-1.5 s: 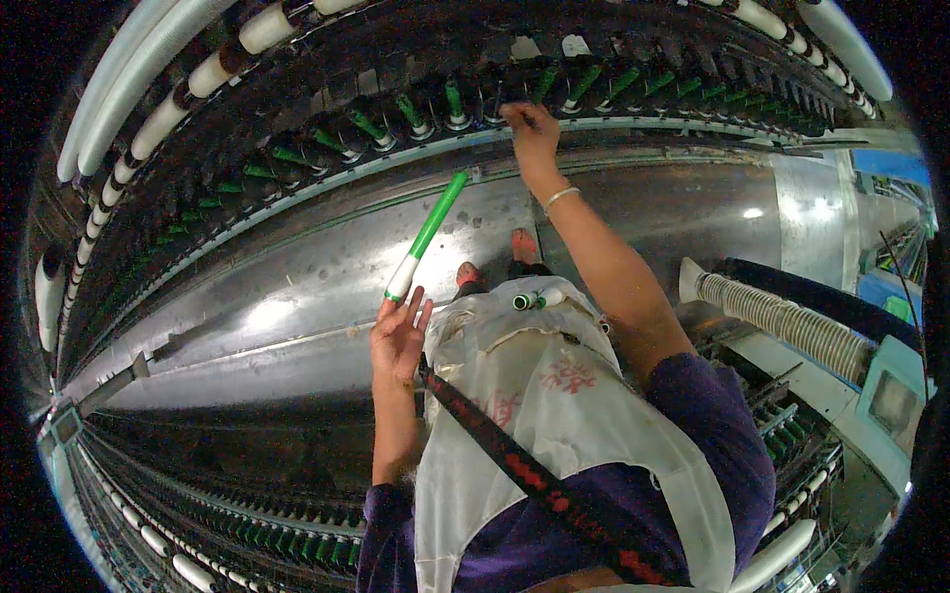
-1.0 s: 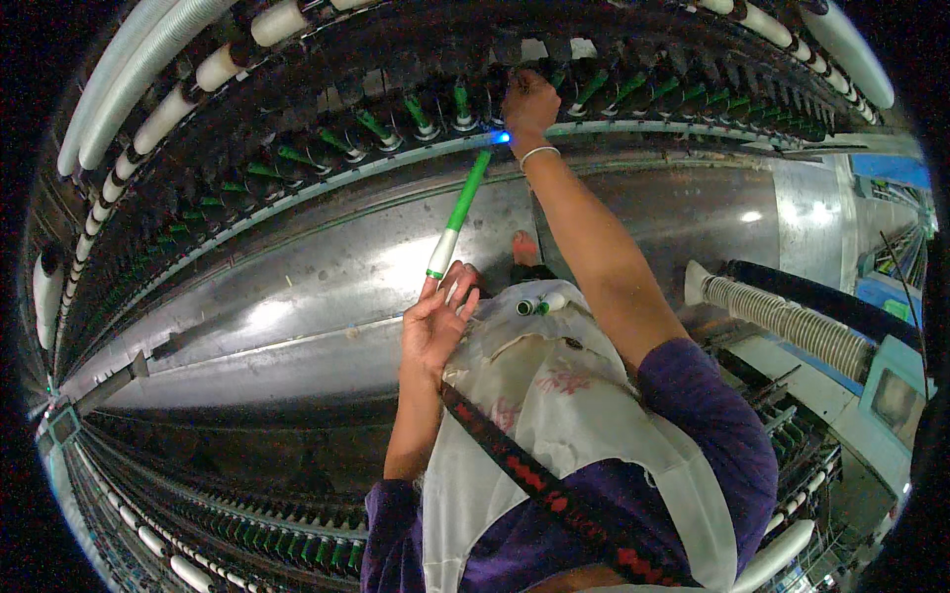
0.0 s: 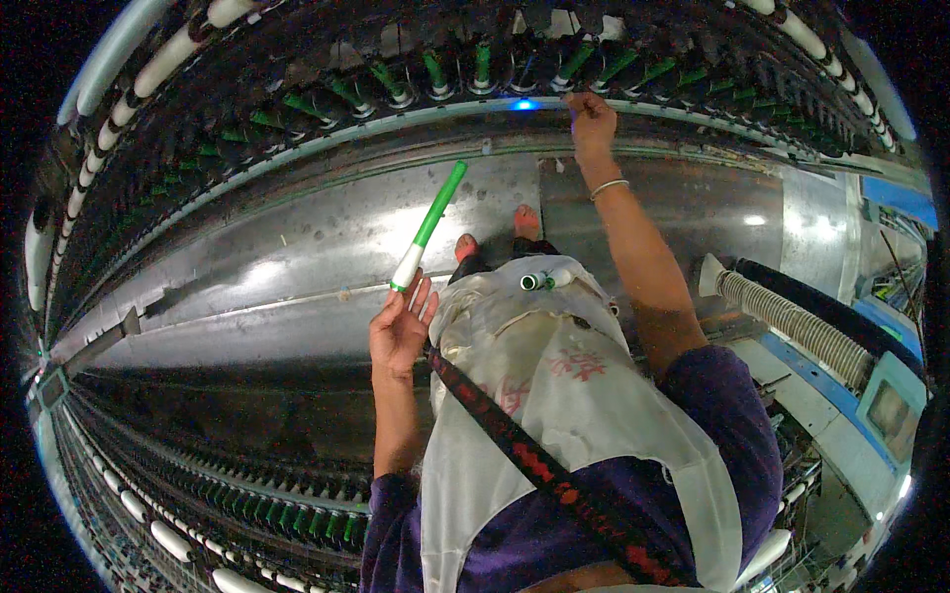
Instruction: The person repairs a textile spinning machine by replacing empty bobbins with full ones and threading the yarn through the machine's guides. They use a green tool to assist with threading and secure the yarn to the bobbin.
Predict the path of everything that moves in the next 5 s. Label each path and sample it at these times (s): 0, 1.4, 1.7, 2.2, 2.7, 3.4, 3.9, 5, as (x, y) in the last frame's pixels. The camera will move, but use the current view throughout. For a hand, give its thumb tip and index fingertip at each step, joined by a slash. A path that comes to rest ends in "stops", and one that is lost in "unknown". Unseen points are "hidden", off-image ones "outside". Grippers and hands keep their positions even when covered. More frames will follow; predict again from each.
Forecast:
right hand: (570, 95)/(568, 97) (545, 161)/(545, 161) (553, 175)/(553, 175) (543, 185)/(544, 183) (549, 183)/(546, 184) (544, 188)/(542, 189) (541, 188)/(538, 188) (537, 193)/(536, 194)

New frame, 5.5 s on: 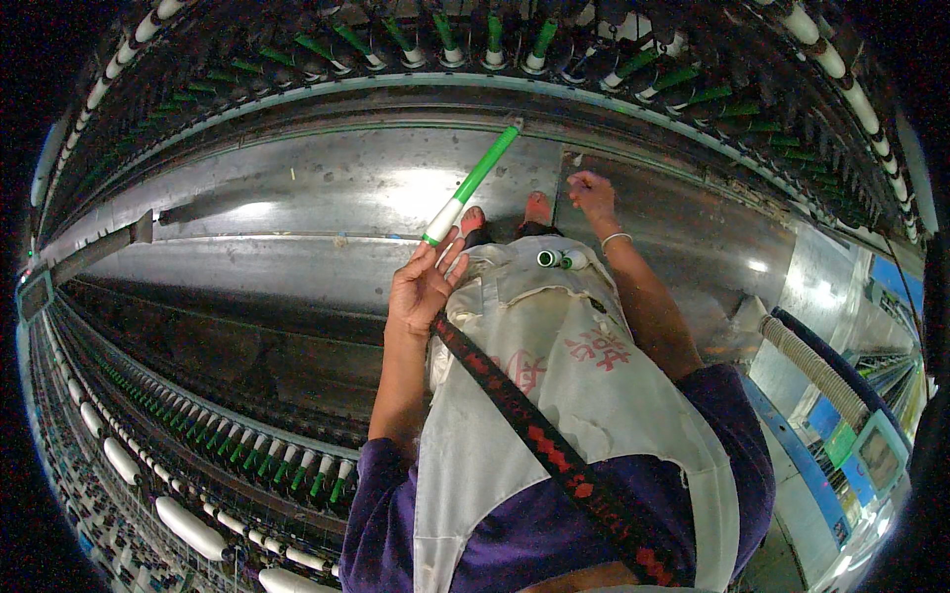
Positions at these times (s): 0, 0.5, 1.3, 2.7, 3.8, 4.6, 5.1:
right hand: (571, 180)/(567, 180) (570, 182)/(567, 182) (570, 183)/(566, 184) (551, 204)/(552, 204) (552, 205)/(552, 205) (549, 205)/(550, 200) (549, 207)/(553, 212)

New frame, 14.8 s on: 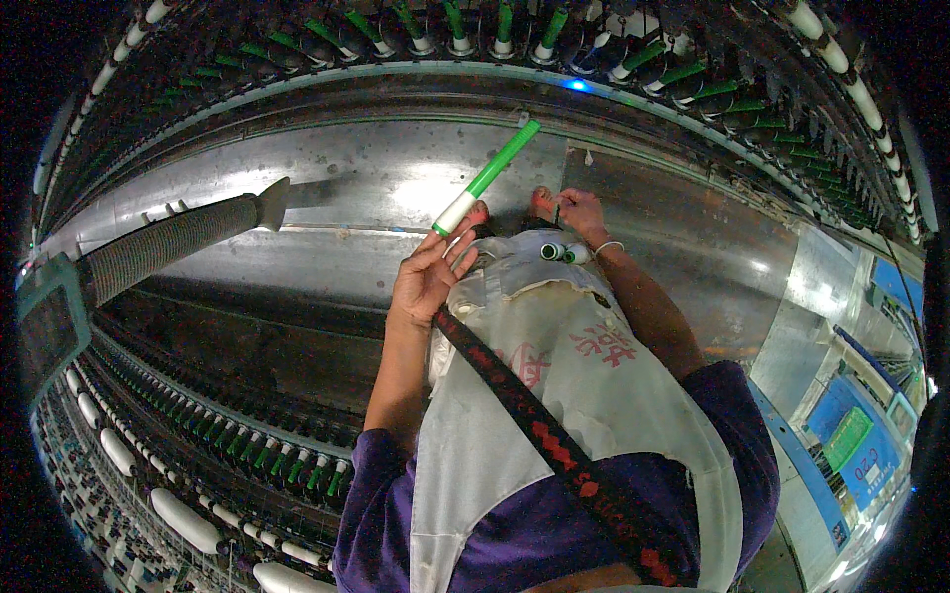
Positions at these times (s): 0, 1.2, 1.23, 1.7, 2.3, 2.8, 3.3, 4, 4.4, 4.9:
green bobbin with white yarn: (485, 178) (486, 179) (486, 179) (509, 230) (494, 166) (508, 117) (554, 133) (534, 152) (536, 161) (313, 165)
left hand: (438, 243)/(453, 218) (439, 244)/(453, 217) (439, 243)/(453, 217) (432, 252)/(444, 238) (429, 229)/(445, 209) (449, 193)/(462, 168) (491, 212)/(491, 170) (457, 213)/(468, 180) (494, 213)/(492, 132) (321, 187)/(316, 163)
right hand: (553, 202)/(555, 204) (557, 198)/(556, 200) (556, 199)/(557, 201) (573, 180)/(574, 178) (600, 52)/(601, 52) (580, 254)/(583, 255) (571, 257)/(569, 249) (656, 113)/(649, 120) (641, 89)/(626, 93) (636, 192)/(638, 185)

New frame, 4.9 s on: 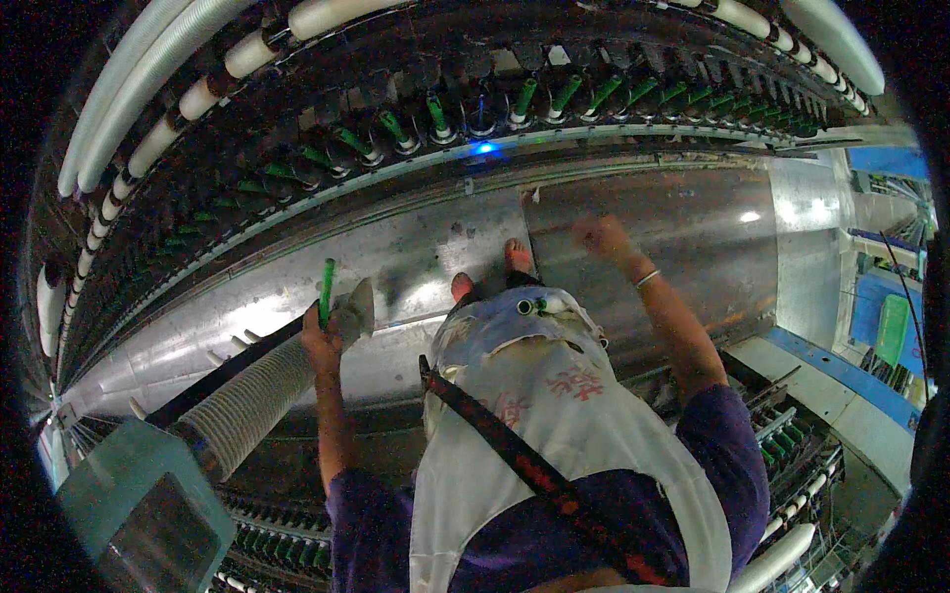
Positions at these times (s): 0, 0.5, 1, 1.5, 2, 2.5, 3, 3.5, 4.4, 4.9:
green bobbin with white yarn: (327, 296) (320, 241) (451, 269) (265, 258) (286, 266) (309, 238) (448, 86) (445, 92) (464, 114) (464, 114)
left hand: (339, 311)/(329, 295) (347, 256)/(335, 234) (440, 285)/(432, 263) (263, 252)/(253, 252) (286, 259)/(283, 256) (304, 228)/(303, 231) (453, 92)/(442, 84) (456, 101)/(448, 90) (466, 181)/(459, 141) (467, 179)/(478, 158)
right hand: (574, 230)/(574, 224) (498, 261)/(496, 261) (599, 135)/(602, 140) (486, 181)/(482, 159) (494, 149)/(479, 120) (494, 148)/(491, 139) (558, 222)/(557, 221) (546, 222)/(545, 227) (511, 58)/(502, 70) (453, 86)/(462, 86)

